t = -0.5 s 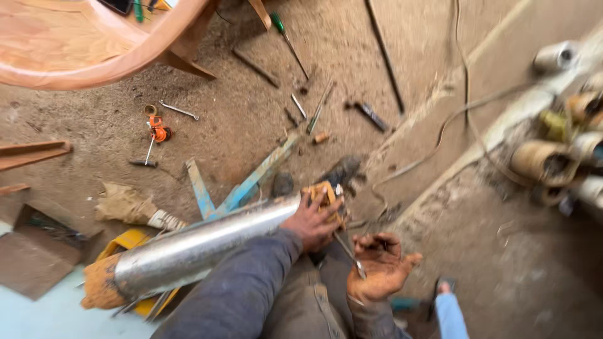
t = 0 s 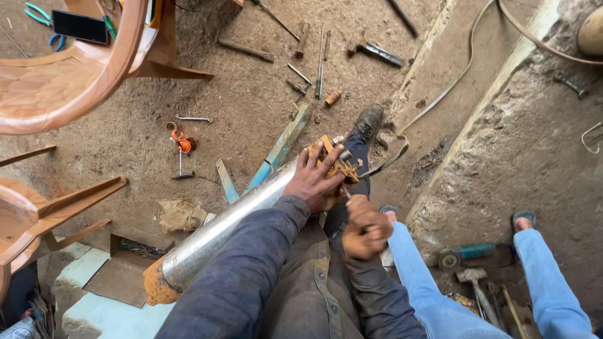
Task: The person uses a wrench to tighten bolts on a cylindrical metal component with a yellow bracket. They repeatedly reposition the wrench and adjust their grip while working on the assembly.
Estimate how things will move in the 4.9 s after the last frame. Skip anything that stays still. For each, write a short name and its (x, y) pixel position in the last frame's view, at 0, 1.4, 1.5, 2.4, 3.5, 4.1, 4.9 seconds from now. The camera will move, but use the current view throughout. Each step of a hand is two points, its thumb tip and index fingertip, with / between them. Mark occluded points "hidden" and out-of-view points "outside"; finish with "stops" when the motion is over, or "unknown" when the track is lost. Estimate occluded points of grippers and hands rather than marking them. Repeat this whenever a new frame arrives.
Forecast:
long steel wrench: (353, 203) (374, 207) (373, 207) (373, 209) (372, 211) (379, 219) (387, 235)
left hand: (340, 197)/(342, 177) (339, 197)/(338, 176) (339, 197)/(337, 175) (339, 198)/(340, 175) (341, 200)/(340, 175) (343, 206)/(350, 176) (356, 210)/(365, 195)
right hand: (378, 230)/(360, 227) (418, 226)/(413, 207) (415, 227)/(410, 209) (414, 230)/(412, 225) (429, 228)/(409, 227) (456, 222)/(431, 207) (442, 234)/(439, 228)

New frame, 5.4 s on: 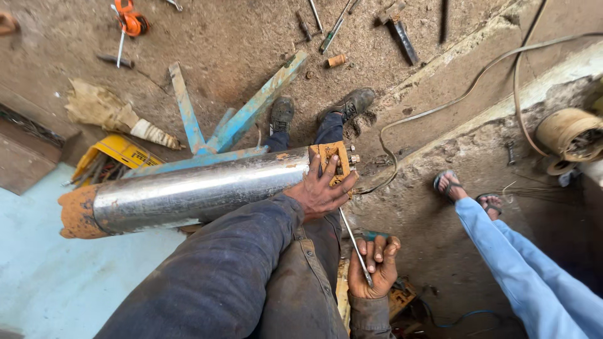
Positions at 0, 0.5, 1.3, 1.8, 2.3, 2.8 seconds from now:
long steel wrench: (355, 245) (357, 232) (362, 226) (345, 205) (337, 204) (343, 207)
left hand: (332, 209)/(347, 198) (329, 202)/(349, 191) (330, 195)/(350, 165) (325, 192)/(345, 172) (323, 195)/(336, 176) (325, 193)/(338, 175)
right hand: (396, 246)/(393, 246) (399, 220)/(394, 220) (354, 214)/(354, 212) (369, 205)/(355, 216) (356, 202)/(346, 216) (368, 208)/(353, 210)

